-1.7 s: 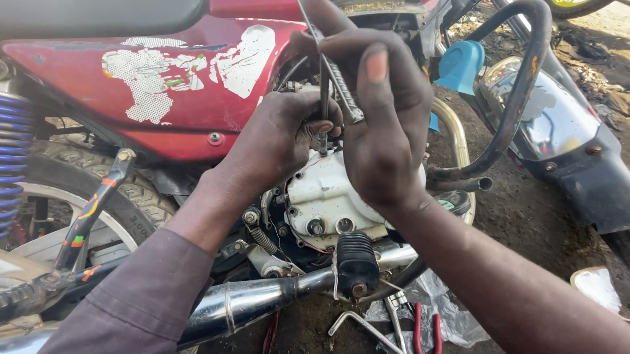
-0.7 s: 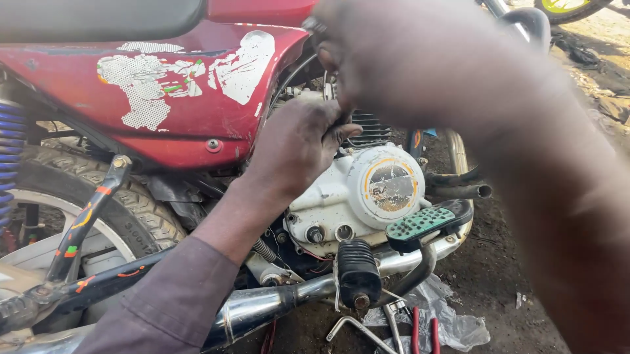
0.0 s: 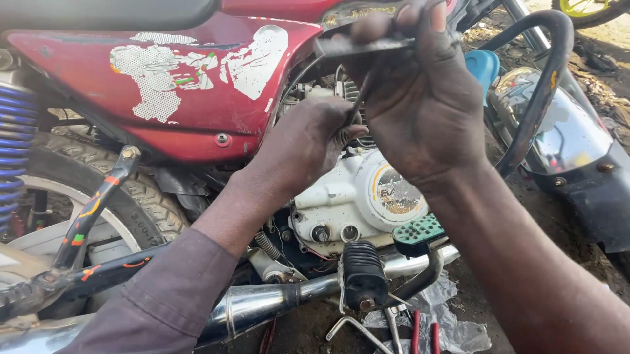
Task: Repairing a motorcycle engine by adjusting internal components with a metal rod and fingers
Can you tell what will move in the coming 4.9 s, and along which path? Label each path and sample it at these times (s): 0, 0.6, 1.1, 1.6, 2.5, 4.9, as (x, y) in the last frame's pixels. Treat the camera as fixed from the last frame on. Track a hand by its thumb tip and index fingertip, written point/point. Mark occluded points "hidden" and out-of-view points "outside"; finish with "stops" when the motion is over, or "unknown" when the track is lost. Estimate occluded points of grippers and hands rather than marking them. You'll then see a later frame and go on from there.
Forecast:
metal T-handle socket wrench: (365, 87) (364, 93) (362, 98) (347, 93) (336, 105) hidden
left hand: (350, 133)/(358, 136) (349, 145)/(330, 151) (326, 148)/(363, 143) (357, 144)/(348, 148) (335, 156)/(337, 158) (336, 138)/(340, 151)
right hand: (435, 15)/(392, 28) (382, 54)/(367, 65) (424, 39)/(376, 61) (339, 50)/(374, 66) (353, 85)/(356, 98) unknown

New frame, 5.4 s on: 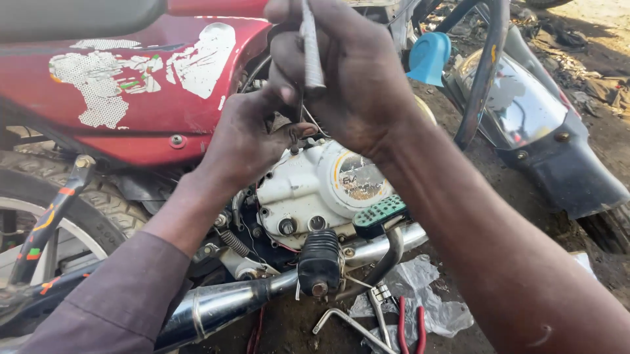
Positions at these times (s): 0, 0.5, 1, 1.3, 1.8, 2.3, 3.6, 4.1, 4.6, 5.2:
metal T-handle socket wrench: (300, 84) (295, 82) (290, 80) (316, 77) (301, 79) (283, 78) (359, 54) (352, 64) (352, 68) (345, 73)
small engine cover bolt: hidden hidden hidden hidden hidden hidden (301, 146) (293, 121) hidden hidden
left hand: (318, 131)/(307, 114) (302, 139)/(336, 122) (313, 138)/(304, 131) (297, 139)/(319, 130) (309, 130)/(307, 127) (307, 139)/(311, 128) (292, 150)/(299, 145) (290, 113)/(291, 114) (336, 115)/(339, 100) (323, 120)/(333, 101)
right hand: outside/(267, 22) (325, 35)/(333, 51) outside/(284, 8) (291, 4)/(289, 46) (322, 36)/(262, 32) (272, 17)/(235, 35) (359, 48)/(350, 41) (353, 63)/(344, 63) (351, 60)/(343, 54) outside/(348, 14)

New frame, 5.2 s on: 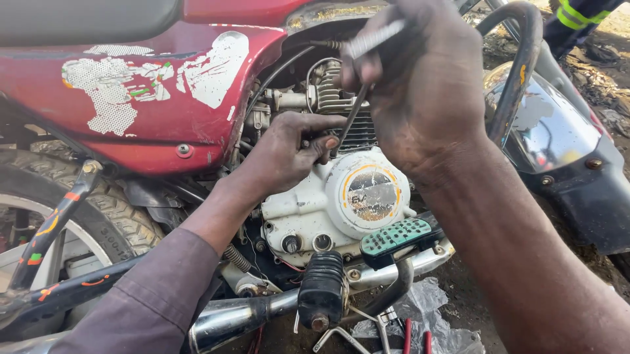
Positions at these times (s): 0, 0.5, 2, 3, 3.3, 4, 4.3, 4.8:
metal T-handle socket wrench: (362, 93) (360, 91) (367, 112) (403, 63) (413, 88) (347, 134) (406, 79) (400, 123)
left hand: (336, 138)/(348, 119) (313, 129)/(325, 120) (320, 132)/(328, 123) (318, 139)/(328, 143) (320, 138)/(328, 141) (314, 149)/(324, 147) (323, 134)/(327, 140) (319, 135)/(320, 143)
right hand: (384, 10)/(369, 37) (347, 41)/(339, 92) (380, 57)/(402, 76) (470, 28)/(420, 43) (423, 2)/(384, 19) (338, 102)/(318, 90) (459, 51)/(404, 70) (382, 70)/(407, 90)

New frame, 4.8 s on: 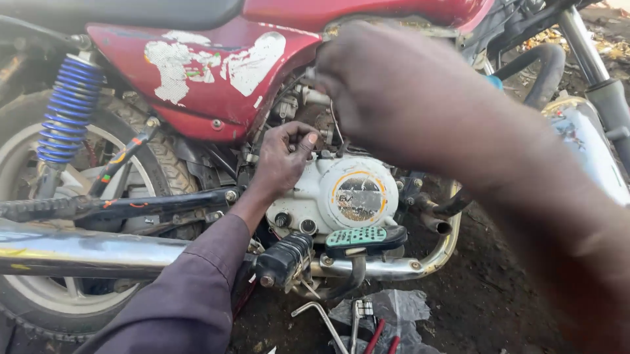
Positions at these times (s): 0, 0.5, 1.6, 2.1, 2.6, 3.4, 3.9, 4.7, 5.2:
metal T-handle socket wrench: (345, 143) (327, 138) (344, 129) (328, 131) (324, 144) hidden hidden (355, 113) (328, 107)
left hand: (317, 134)/(320, 141) (313, 140)/(319, 139) (313, 134)/(321, 138) (314, 137)/(321, 140) (219, 200)/(224, 193) (390, 322)/(389, 309) (398, 330)/(402, 293) (339, 148)/(339, 134) (351, 144)/(357, 144)
right hand: (338, 98)/(355, 118) (301, 125)/(306, 131) (308, 148)/(303, 140) (305, 92)/(287, 107) (294, 133)/(303, 119) unknown

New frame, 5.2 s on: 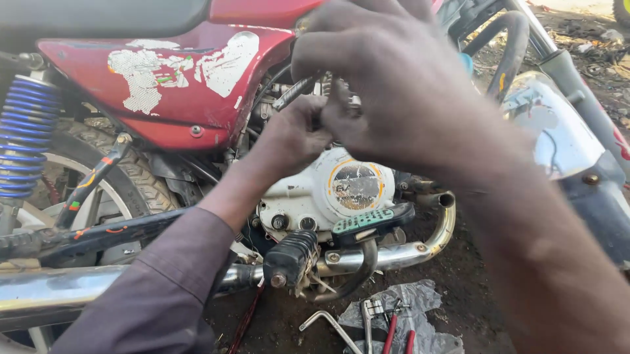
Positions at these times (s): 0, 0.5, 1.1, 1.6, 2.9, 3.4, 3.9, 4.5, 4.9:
metal T-handle socket wrench: (320, 90) (340, 75) (334, 85) (322, 86) (338, 84) (334, 85) (339, 99) (332, 99) (331, 86)
left hand: (343, 133)/(350, 131) (349, 120)/(351, 117) (339, 131)/(346, 133) (347, 124)/(331, 128) (347, 123)/(322, 125) (343, 128)/(338, 125) (342, 127)/(337, 125) (337, 134)/(350, 129) (361, 137)/(356, 111)
right hand: (344, 96)/(308, 89) (329, 80)/(337, 60) (323, 100)/(311, 94) (305, 99)/(328, 96) (315, 91)/(340, 84) (316, 92)/(313, 84) (335, 85)/(330, 81) (328, 99)/(317, 91) (343, 56)/(310, 89)

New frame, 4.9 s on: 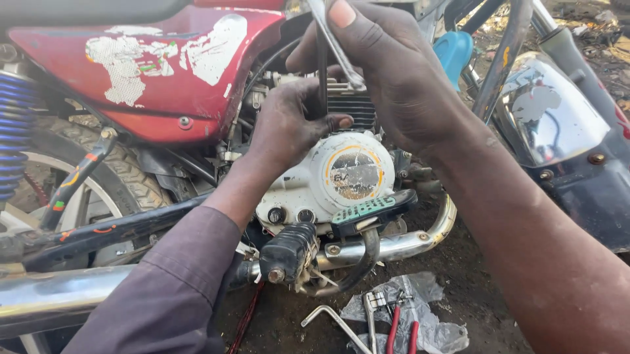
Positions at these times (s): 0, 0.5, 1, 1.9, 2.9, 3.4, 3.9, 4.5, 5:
metal T-handle socket wrench: (323, 64) (339, 67) (422, 55) (421, 75) (381, 25) (379, 91) (412, 83) (448, 61) (421, 94)
left hand: (357, 122)/(351, 94) (312, 132)/(326, 127) (328, 134)/(334, 141) (331, 129)/(335, 131) (328, 134)/(334, 135) (326, 128)/(340, 125) (318, 105)/(320, 120) (367, 118)/(365, 128) (390, 127)/(407, 113)
right hand: (333, 17)/(299, 64) (349, 11)/(356, 20) outside/(467, 14) (444, 27)/(487, 44) (422, 55)/(413, 67) (342, 104)/(358, 80) (433, 12)/(406, 68) (426, 38)/(367, 66) (465, 19)/(471, 51)

